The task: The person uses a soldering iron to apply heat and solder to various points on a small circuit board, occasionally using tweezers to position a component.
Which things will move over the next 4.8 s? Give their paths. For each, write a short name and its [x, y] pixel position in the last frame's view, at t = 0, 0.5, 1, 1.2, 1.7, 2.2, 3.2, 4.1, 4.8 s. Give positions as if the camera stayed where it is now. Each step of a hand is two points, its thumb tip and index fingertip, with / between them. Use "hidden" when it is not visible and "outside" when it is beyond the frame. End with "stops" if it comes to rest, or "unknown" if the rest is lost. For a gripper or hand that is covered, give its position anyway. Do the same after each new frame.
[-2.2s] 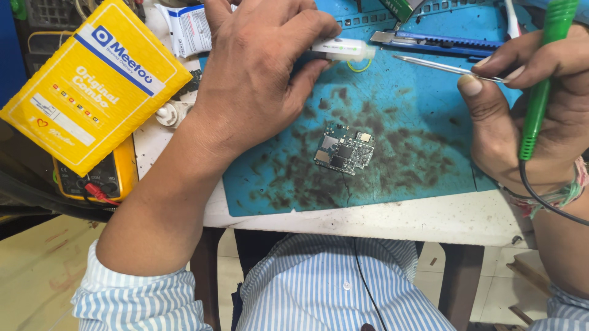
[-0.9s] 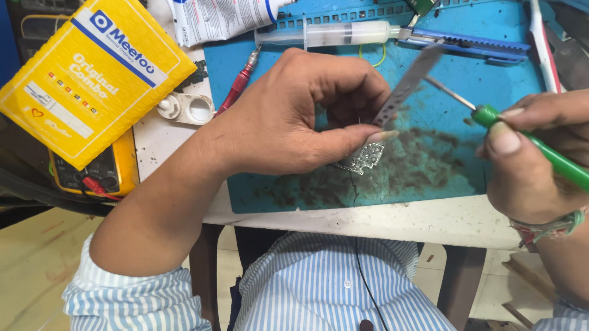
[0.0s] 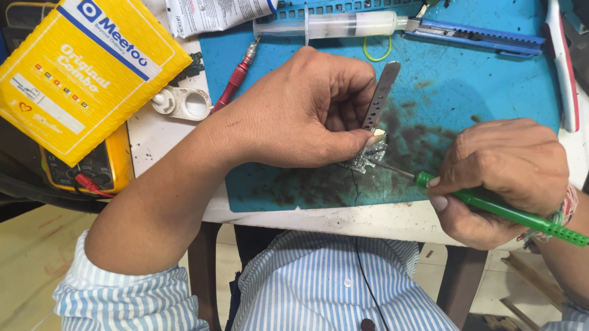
green soldering iron: [479, 200] [477, 200] [477, 200] [477, 200] [475, 200] [469, 198] [465, 198] stops

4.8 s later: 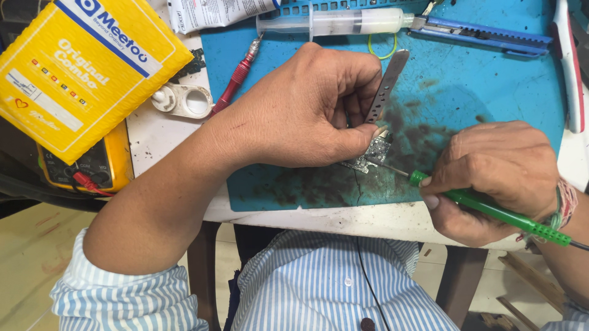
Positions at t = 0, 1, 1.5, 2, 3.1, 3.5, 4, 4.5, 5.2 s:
green soldering iron: [468, 200] [468, 198] [469, 200] [467, 199] [494, 184] [492, 170] [467, 198] stops
metal tweezers: [382, 95] [382, 94] [382, 94] [381, 93] [364, 46] [369, 46] [372, 48] stops
small circuit board: [366, 154] [365, 152] [365, 152] [365, 153] [350, 148] stops
left hand: [373, 133]/[367, 117] [373, 132]/[368, 115] [373, 133]/[367, 115] [374, 133]/[367, 114] [336, 178]/[332, 123] [326, 160]/[331, 115] stops
right hand: [431, 186]/[439, 184] [432, 185]/[437, 182] [431, 186]/[438, 182] [432, 186]/[438, 183] [461, 163]/[473, 157] [454, 153]/[464, 144] [431, 179]/[443, 173] [425, 176]/[440, 172] [426, 176]/[439, 171]

